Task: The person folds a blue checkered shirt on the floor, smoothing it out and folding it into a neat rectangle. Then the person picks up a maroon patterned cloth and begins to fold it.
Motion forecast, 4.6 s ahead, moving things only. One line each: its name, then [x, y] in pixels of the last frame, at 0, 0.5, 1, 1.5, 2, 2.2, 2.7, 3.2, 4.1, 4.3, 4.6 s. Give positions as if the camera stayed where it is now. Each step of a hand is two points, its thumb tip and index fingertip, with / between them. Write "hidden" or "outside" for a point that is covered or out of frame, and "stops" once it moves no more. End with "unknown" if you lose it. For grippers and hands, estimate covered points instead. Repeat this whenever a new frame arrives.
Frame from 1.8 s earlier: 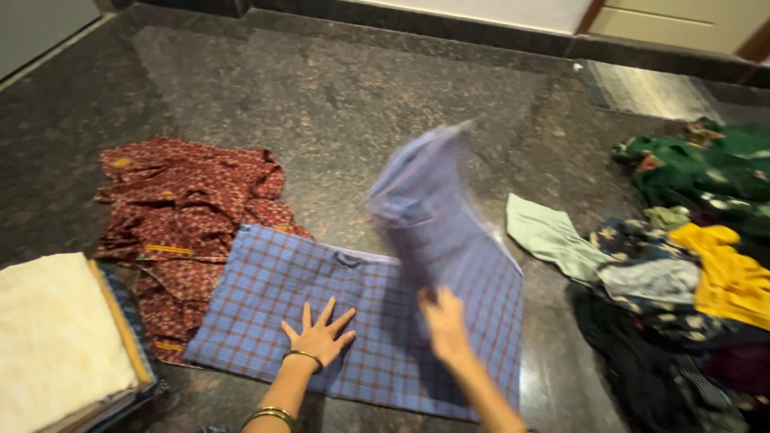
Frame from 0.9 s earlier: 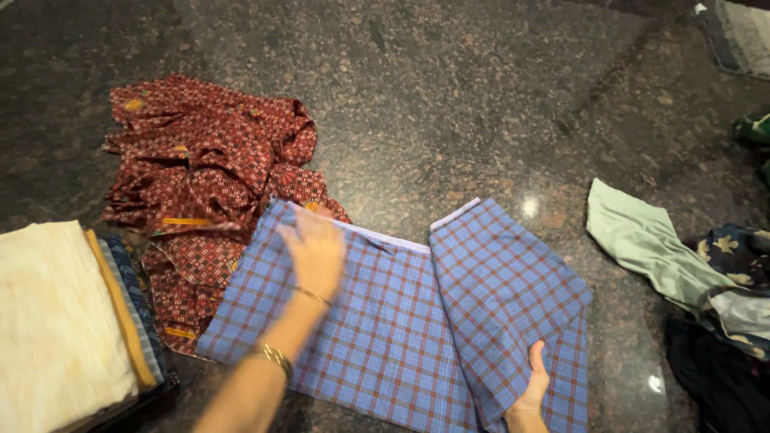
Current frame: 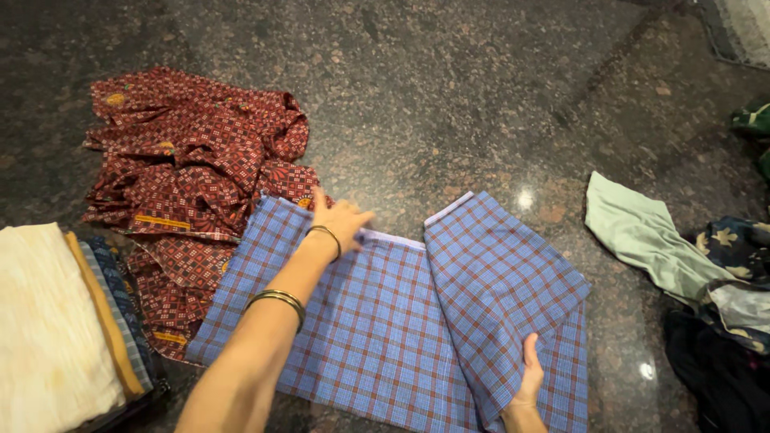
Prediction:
blue checkered cloth: [403, 322] [402, 315] [377, 328] [375, 330] [392, 328] [394, 321] [396, 306] [402, 318] [408, 321] [408, 324] [406, 318]
left hand: [358, 242]/[362, 213] [266, 292]/[271, 267] [243, 295]/[249, 271] [268, 276]/[274, 247] [267, 294]/[277, 248] [272, 307]/[274, 249] [274, 262]/[288, 233] [282, 296]/[282, 250] [274, 300]/[274, 258] [258, 298]/[265, 259] [336, 323]/[327, 287]
right hand: [534, 335]/[494, 322] [375, 308]/[386, 298] [430, 365]/[445, 327] outside/[376, 423] [466, 335]/[489, 320] [484, 355]/[500, 344] [496, 343]/[507, 334] [512, 328]/[521, 317] [505, 358]/[508, 344] [504, 360]/[506, 345] [508, 349]/[510, 331]

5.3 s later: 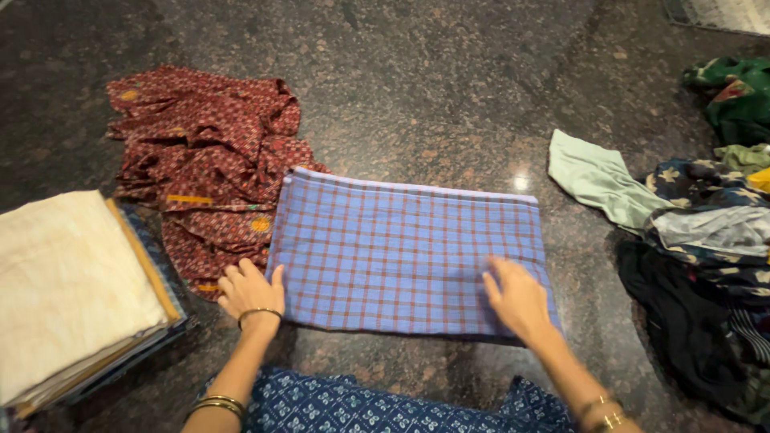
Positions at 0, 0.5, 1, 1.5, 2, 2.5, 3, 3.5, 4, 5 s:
blue checkered cloth: [409, 257] [412, 255] [409, 249] [409, 249] [409, 249] [409, 249] [410, 288] [416, 328] [407, 308] [476, 311]
left hand: [286, 266]/[252, 265] [296, 266]/[284, 255] [329, 274]/[313, 257] [341, 238]/[323, 210] [361, 211]/[346, 183] [392, 291]/[380, 255] [317, 265]/[282, 226] [305, 303]/[278, 252] [335, 305]/[298, 259] [347, 352]/[327, 340]
right hand: [484, 286]/[488, 267] [487, 286]/[504, 258] [455, 278]/[479, 255] [509, 238]/[531, 215] [511, 225]/[535, 206] [470, 301]/[469, 271] [500, 236]/[515, 201] [486, 265]/[502, 233] [467, 277]/[478, 245] [615, 357]/[650, 355]

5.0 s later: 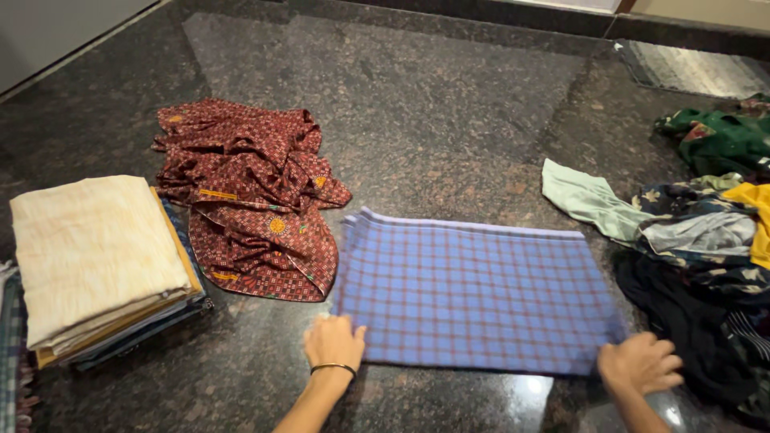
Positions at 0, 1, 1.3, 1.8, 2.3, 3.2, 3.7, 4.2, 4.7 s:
blue checkered cloth: [473, 295] [449, 319] [458, 325] [479, 313] [488, 319] [489, 322] [484, 322] [443, 320] [442, 325]
left hand: [360, 330]/[341, 321] [325, 332]/[329, 316] [327, 316]/[346, 320] [457, 301]/[429, 266] [468, 362]/[451, 316] [454, 360]/[447, 359] [515, 370]/[503, 318] [450, 387]/[451, 367] [450, 410]/[444, 364]
right hand: [599, 341]/[628, 337] [395, 316]/[418, 287] [440, 258]/[451, 240] [433, 308]/[426, 295] [471, 334]/[463, 322] [476, 337]/[494, 304] [563, 344]/[554, 318] [430, 360]/[420, 305] [425, 360]/[412, 312]

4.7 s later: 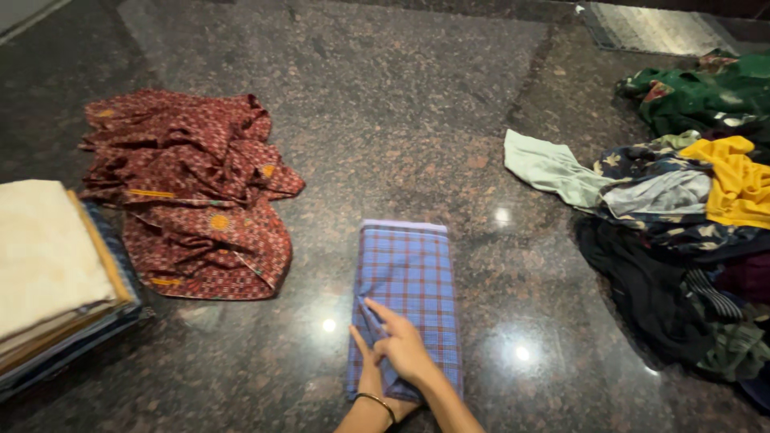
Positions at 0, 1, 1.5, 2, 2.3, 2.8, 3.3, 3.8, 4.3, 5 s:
blue checkered cloth: [405, 310] [410, 307] [410, 307] [420, 296] [398, 289] [392, 320] [405, 318] [337, 299] [43, 272] outside
left hand: [421, 394]/[415, 349] [328, 350]/[322, 325] [396, 354]/[351, 341] [405, 335]/[386, 302] [446, 364]/[445, 329] [418, 374]/[375, 308] [394, 353]/[336, 306] [301, 303]/[319, 262] [56, 295]/[32, 285] [99, 301]/[74, 275]
right hand: [387, 347]/[373, 299] [356, 292]/[373, 253] [357, 269]/[366, 239] [386, 286]/[376, 235] [441, 315]/[443, 262] [378, 304]/[384, 267] [400, 322]/[416, 289] [389, 318]/[393, 293] [116, 271]/[129, 248] [113, 316]/[100, 281]

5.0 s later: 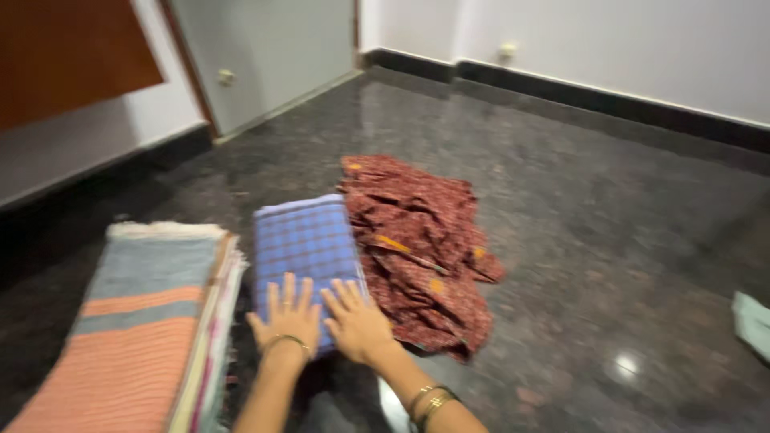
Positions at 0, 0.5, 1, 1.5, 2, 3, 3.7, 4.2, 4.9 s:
maroon patterned cloth: [419, 250] [419, 250] [426, 263] [428, 252] [560, 227] outside [762, 367] [722, 342] [666, 322]
left hand: [315, 308]/[305, 281] [427, 327]/[430, 288] [414, 287]/[413, 261] [385, 301]/[391, 281] [545, 279]/[541, 263] [729, 120]/[728, 115] outside [684, 50]/[672, 88] [660, 133]/[677, 134]
right hand: [328, 326]/[326, 294] [610, 369]/[597, 356] [483, 302]/[480, 297] [482, 303]/[483, 293] outside outside outside outside outside

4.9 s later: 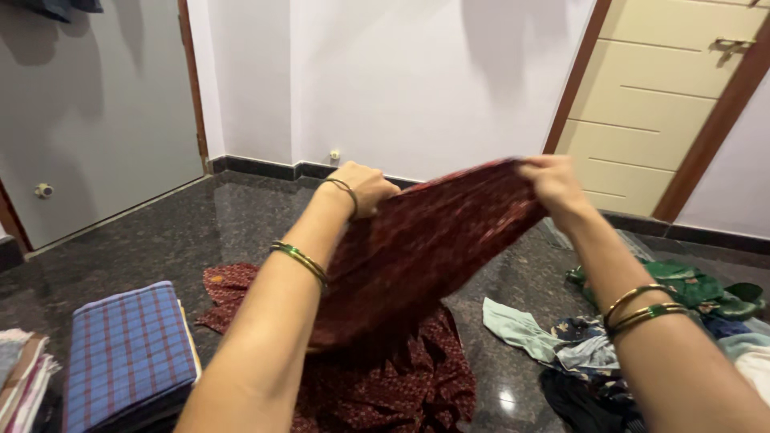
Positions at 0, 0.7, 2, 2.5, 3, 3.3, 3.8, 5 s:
maroon patterned cloth: [391, 301] [438, 291] [391, 277] [383, 263] [385, 300] [390, 298] [383, 273] [414, 268]
left hand: [372, 203]/[383, 202] [429, 198]/[428, 182] [369, 103]/[376, 116] [347, 62]/[351, 61] [388, 132]/[385, 123] [443, 157]/[450, 159] [294, 90]/[306, 89] [341, 140]/[333, 118]
right hand: [526, 168]/[517, 169] [630, 188]/[630, 190] [507, 194]/[509, 198] [555, 222]/[549, 215] [474, 171]/[472, 176] [445, 169]/[437, 165] [534, 236]/[536, 238] [507, 180]/[493, 177]

